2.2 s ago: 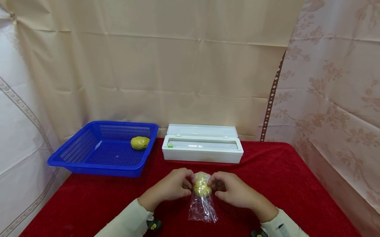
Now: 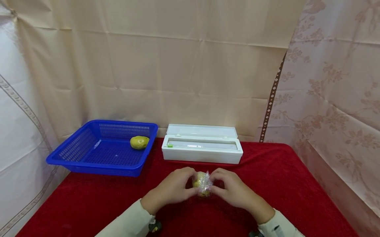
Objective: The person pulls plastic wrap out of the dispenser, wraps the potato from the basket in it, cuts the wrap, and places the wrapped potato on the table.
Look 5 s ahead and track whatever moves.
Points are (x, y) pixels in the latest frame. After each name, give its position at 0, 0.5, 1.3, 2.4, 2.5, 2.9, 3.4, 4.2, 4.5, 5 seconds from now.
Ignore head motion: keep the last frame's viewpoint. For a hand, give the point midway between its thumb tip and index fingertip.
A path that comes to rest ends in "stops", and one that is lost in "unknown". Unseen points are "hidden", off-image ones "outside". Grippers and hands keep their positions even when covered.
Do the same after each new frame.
left hand: (200, 186) (201, 184) (202, 182) (203, 179) (203, 178) (203, 181) (203, 181) (200, 184) (200, 180) (200, 179)
right hand: (209, 187) (211, 183) (207, 178) (205, 178) (205, 179) (205, 180) (206, 189) (207, 183) (209, 182) (209, 178)

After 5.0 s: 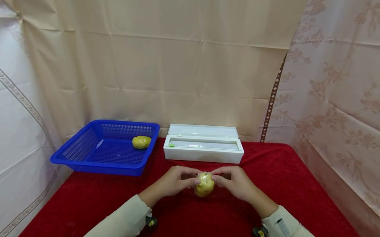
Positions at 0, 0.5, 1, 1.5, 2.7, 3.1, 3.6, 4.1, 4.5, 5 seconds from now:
yellow potato in plastic wrap: (204, 184) (204, 188) (206, 191) (206, 189) (228, 185) (243, 182) (256, 170) (259, 159) stops
left hand: (202, 178) (201, 179) (201, 181) (203, 183) (225, 178) (238, 174) (250, 168) (251, 156) (253, 156) (255, 158)
right hand: (211, 177) (209, 181) (211, 183) (212, 181) (234, 180) (250, 177) (263, 166) (266, 155) stops

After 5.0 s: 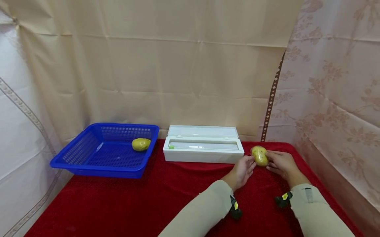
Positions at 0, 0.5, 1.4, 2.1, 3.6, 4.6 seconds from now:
yellow potato in plastic wrap: (260, 156) (264, 172) (259, 173) stops
left hand: (255, 157) (258, 170) (231, 166) (180, 141) (178, 145) (179, 139)
right hand: (267, 152) (271, 166) (265, 153) (239, 144) (233, 148) (231, 145)

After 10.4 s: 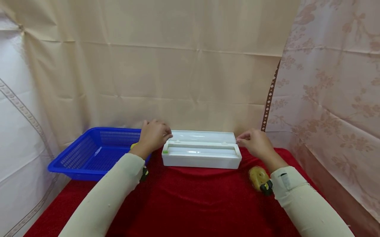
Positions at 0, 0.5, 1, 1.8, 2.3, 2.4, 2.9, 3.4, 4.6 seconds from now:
clear plastic wrap sheet: (203, 142) (203, 139) (204, 137) (205, 135) (205, 133) (205, 132) (206, 133) (208, 134) (208, 156)
left hand: (172, 136) (172, 132) (170, 129) (169, 124) (166, 121) (166, 120) (164, 120) (162, 121) (154, 162)
right hand: (238, 141) (241, 137) (243, 132) (247, 127) (251, 124) (251, 124) (256, 123) (261, 126) (274, 164)

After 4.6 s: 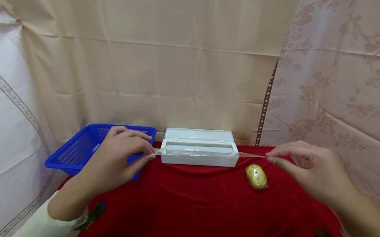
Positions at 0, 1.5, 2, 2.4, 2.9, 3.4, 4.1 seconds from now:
clear plastic wrap sheet: (206, 153) (201, 194) stops
left hand: (153, 158) (159, 234) (163, 230) (164, 226) (162, 212) (163, 205) (153, 144)
right hand: (271, 160) outside (245, 234) (243, 233) (232, 195) (228, 186) (228, 187)

